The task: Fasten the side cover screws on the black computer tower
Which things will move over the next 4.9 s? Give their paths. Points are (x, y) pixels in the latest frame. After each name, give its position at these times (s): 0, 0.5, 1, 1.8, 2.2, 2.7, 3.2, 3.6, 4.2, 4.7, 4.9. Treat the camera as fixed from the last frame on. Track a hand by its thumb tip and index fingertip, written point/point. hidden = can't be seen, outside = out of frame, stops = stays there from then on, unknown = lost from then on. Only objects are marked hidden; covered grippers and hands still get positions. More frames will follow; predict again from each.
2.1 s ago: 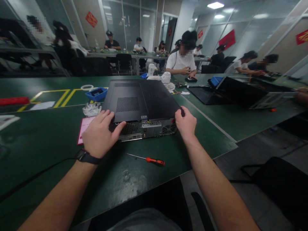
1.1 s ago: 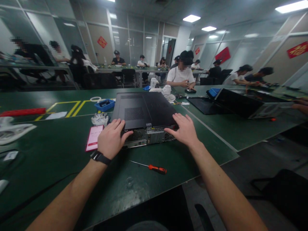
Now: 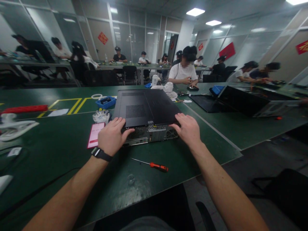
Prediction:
right hand: (170, 125)/(174, 116) (171, 124)/(174, 117) (171, 124)/(174, 117) (168, 126)/(167, 116) (169, 127)/(169, 117) (166, 130)/(174, 112) (160, 123)/(165, 110) (160, 117)/(162, 110) (157, 113)/(158, 109) (168, 113)/(170, 110) (168, 114)/(171, 112)

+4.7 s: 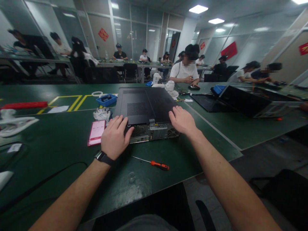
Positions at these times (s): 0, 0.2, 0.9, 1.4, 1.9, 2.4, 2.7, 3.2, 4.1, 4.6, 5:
orange and black screwdriver: (153, 163) (153, 163) (153, 163) (153, 164) (157, 153) (158, 151) (158, 151) (158, 151) (159, 152) (159, 151) (159, 149)
left hand: (133, 128)/(128, 118) (133, 129)/(128, 118) (133, 130)/(129, 118) (132, 141)/(130, 128) (142, 143)/(143, 135) (144, 166)/(141, 162) (141, 162)/(139, 162) (143, 155)/(140, 158) (144, 149)/(139, 148) (142, 145)/(137, 144) (141, 143)/(136, 143)
right hand: (170, 112)/(172, 109) (170, 113)/(173, 111) (171, 130)/(175, 119) (155, 169)/(156, 164) (159, 156)/(158, 154) (161, 155)/(160, 153) (161, 154)/(160, 153) (161, 155)/(160, 153) (161, 156)/(160, 154) (161, 155)/(160, 153) (162, 154)/(161, 151)

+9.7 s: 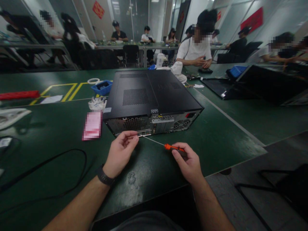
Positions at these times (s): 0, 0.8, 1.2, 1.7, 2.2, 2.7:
orange and black screwdriver: (167, 146) (169, 145) (172, 142) (176, 140) (174, 141) (173, 140)
small metal screw: (142, 135) (144, 131) (148, 126) (157, 123) (152, 118) (150, 116)
left hand: (139, 137)/(136, 133) (139, 140)/(136, 139) (139, 140)/(136, 139) (139, 141)/(137, 140) (140, 140)/(136, 139) (140, 140)/(135, 135)
right hand: (173, 150)/(173, 147) (175, 149)/(175, 147) (179, 148)/(178, 145) (181, 148)/(182, 144) (179, 149)/(180, 145) (178, 149)/(180, 145)

